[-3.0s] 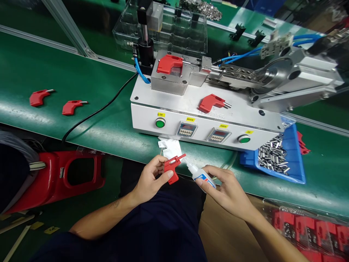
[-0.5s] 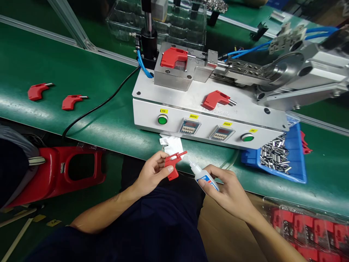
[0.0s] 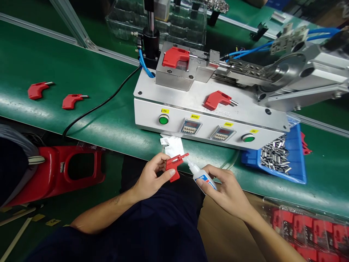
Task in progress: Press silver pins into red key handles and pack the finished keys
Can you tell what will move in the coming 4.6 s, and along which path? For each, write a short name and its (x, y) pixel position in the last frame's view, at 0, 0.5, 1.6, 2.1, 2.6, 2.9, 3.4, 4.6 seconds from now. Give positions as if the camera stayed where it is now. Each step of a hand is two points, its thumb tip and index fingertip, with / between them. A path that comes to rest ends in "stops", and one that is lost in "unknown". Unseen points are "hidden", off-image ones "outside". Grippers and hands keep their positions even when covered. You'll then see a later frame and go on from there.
red key handle: (173, 167) (174, 168) (173, 168) (172, 166) (173, 168) (174, 168) (174, 168) (159, 154)
white glue bottle: (203, 178) (204, 178) (202, 178) (218, 177) (212, 181) (210, 180) (210, 179) (206, 161)
left hand: (177, 169)/(173, 164) (176, 169)/(172, 164) (175, 169)/(172, 164) (175, 167)/(172, 164) (176, 170)/(173, 166) (176, 171)/(173, 166) (176, 170)/(173, 166) (160, 153)/(160, 148)
right hand: (196, 176)/(201, 184) (196, 175)/(202, 184) (196, 176)/(201, 184) (213, 177)/(215, 168) (203, 174)/(204, 175) (201, 171)/(202, 174) (201, 171)/(201, 174) (202, 163)/(207, 155)

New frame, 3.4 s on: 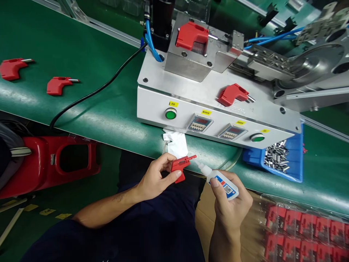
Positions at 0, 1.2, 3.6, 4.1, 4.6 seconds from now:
red key handle: (179, 168) (164, 152) (167, 163) hidden hidden
white glue bottle: (222, 184) (211, 160) (213, 163) stops
red key handle: (191, 35) (191, 35) (197, 42) (229, 102) (240, 92)
left hand: (182, 171)/(178, 166) (165, 151)/(164, 145) (170, 166)/(164, 150) unknown
right hand: (211, 173)/(209, 175) (208, 162)/(213, 154) (212, 40)/(205, 36) (243, 106)/(235, 101) (300, 153)/(290, 153)

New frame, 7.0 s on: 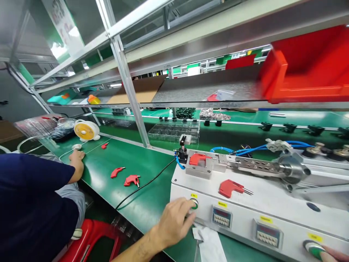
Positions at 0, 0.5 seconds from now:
left hand: (193, 213)/(197, 209) (190, 206)/(193, 205)

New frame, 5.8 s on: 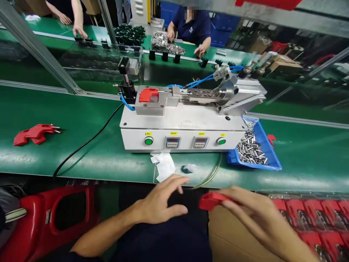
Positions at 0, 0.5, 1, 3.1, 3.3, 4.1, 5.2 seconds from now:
white glue bottle: (189, 169) (188, 168) (188, 183) hidden (192, 168) stops
red key handle: (212, 201) (163, 183) (161, 179) (149, 160) (151, 167) stops
silver metal pin: hidden hidden hidden hidden (236, 128) (169, 85) hidden
left hand: (187, 208)/(190, 183) (164, 181)/(170, 178) (161, 177)/(167, 175) (152, 160)/(151, 166) (152, 167)/(155, 170) (151, 165)/(153, 170) (152, 165)/(152, 172)
right hand: (225, 202)/(215, 196) (187, 170)/(189, 166) (187, 181)/(186, 181) unknown

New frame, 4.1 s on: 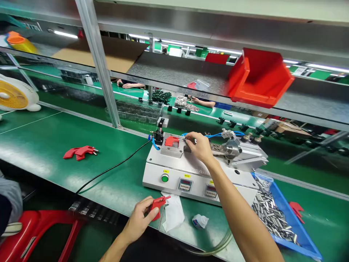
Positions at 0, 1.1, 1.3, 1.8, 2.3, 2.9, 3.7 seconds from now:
red key handle: (171, 140) (171, 140) (179, 130) (203, 165) (200, 165) (202, 165) (201, 168)
red key handle: (158, 207) (158, 207) (157, 207) (171, 140) (176, 142) (174, 141) (171, 143)
left hand: (159, 205)/(158, 212) (159, 206)/(156, 214) (159, 206)/(157, 214) (169, 143)/(172, 137) (172, 140)/(171, 139) (176, 150)/(173, 143) (164, 177)/(165, 178)
right hand: (188, 139)/(183, 138) (174, 138)/(172, 140) (183, 131)/(180, 130) (209, 167)/(205, 163) (207, 169)/(203, 163) (210, 172)/(205, 164) (230, 194)/(232, 195)

